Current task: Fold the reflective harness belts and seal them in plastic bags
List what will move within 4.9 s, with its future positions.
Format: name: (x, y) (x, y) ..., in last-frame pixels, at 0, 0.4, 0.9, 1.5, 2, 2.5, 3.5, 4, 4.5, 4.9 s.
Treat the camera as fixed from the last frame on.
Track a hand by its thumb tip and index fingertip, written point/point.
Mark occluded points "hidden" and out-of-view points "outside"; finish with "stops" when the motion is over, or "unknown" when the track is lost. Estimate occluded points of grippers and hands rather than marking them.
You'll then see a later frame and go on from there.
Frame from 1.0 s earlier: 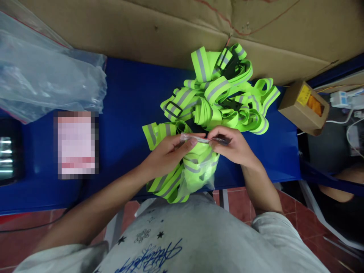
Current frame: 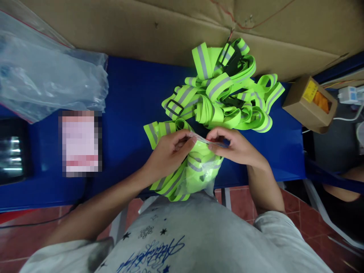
clear zip bag with folded harness: (202, 165) (202, 166) (201, 173) (200, 169) (216, 143) (118, 57) (116, 86) stops
neon green reflective harness belt: (170, 177) (170, 177) (170, 177) (170, 177) (170, 177) (170, 177) (189, 173) (186, 173) (195, 188) (194, 166)
left hand: (201, 140)/(200, 142) (200, 142)/(202, 142) (202, 145)/(201, 147) (200, 142)/(199, 144) (210, 175)/(209, 131) (105, 65)/(97, 37) (188, 168)/(181, 147) (195, 191)/(208, 181) (200, 206)/(211, 187) (186, 174)/(192, 151)
right hand: (209, 146)/(209, 145) (206, 146)/(208, 145) (200, 149)/(204, 149) (203, 146)/(212, 149) (251, 122)/(240, 135) (221, 123)/(214, 130) (217, 121)/(212, 126) (213, 128)/(209, 130) (190, 162)/(191, 157) (196, 142)/(203, 151)

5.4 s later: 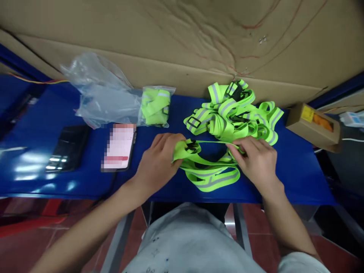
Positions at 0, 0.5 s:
neon green reflective harness belt: (208, 165) (217, 175)
left hand: (177, 156)/(184, 142) (166, 158)/(152, 142)
right hand: (226, 149)/(231, 149) (280, 163)/(293, 156)

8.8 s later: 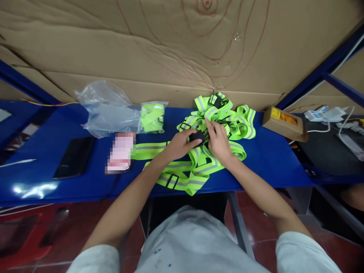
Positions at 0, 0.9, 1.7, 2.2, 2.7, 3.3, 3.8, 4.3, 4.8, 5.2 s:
neon green reflective harness belt: (188, 165) (213, 134) (205, 150) (197, 158) (192, 161) (195, 165) (193, 166) (194, 167) (197, 164) (198, 159)
right hand: (213, 135)/(206, 120) (254, 88)/(228, 101) (208, 114)/(204, 112) (197, 129)/(189, 122) (189, 137)/(189, 132) (196, 130)/(199, 124) (196, 152)/(193, 136) (203, 153)/(196, 132) (202, 143)/(212, 140) (201, 137)/(209, 128)

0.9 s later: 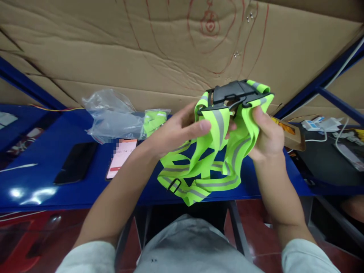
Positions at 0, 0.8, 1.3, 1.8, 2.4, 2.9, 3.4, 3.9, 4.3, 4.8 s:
neon green reflective harness belt: (216, 144) (208, 159) (199, 165) (194, 169) (197, 172) (195, 173) (196, 175) (199, 172) (200, 167) (201, 166)
right hand: (255, 105)/(231, 114) (211, 124)/(207, 121) (200, 138)/(191, 130) (192, 145)/(191, 140) (198, 137)/(201, 132) (198, 160)/(195, 143) (205, 161)/(198, 139) (205, 151)/(214, 148) (203, 145)/(212, 137) (207, 145)/(213, 145)

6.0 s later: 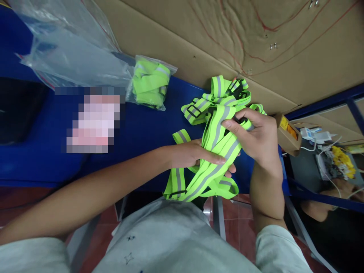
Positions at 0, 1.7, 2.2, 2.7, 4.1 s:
neon green reflective harness belt: (210, 153) (204, 167) (217, 161) (212, 158) (207, 158)
left hand: (229, 164)/(235, 161) (223, 174)/(219, 183) (225, 180)/(220, 185) (228, 169)/(221, 174) (219, 169)/(224, 172)
right hand: (220, 122)/(231, 128) (203, 165)/(197, 137) (251, 121)/(235, 130) (231, 136)/(226, 146) (215, 127)/(210, 124)

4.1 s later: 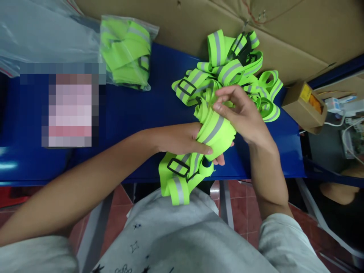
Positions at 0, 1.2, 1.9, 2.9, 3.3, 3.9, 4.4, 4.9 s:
neon green reflective harness belt: (205, 144) (213, 131) (202, 138) (234, 99) (239, 87) (245, 86) (241, 101) (229, 111)
left hand: (220, 157)/(226, 160) (218, 153)/(226, 143) (226, 142)/(220, 136) (204, 112)/(200, 99) (192, 92)/(198, 80) (201, 86)/(202, 80) (218, 113)/(211, 58) (229, 137)/(224, 129)
right hand: (212, 103)/(207, 102) (227, 97)/(211, 101) (201, 127)/(197, 99) (240, 98)/(258, 66) (259, 85)/(266, 64) (270, 77)/(265, 67) (241, 109)/(258, 68) (229, 113)/(240, 75)

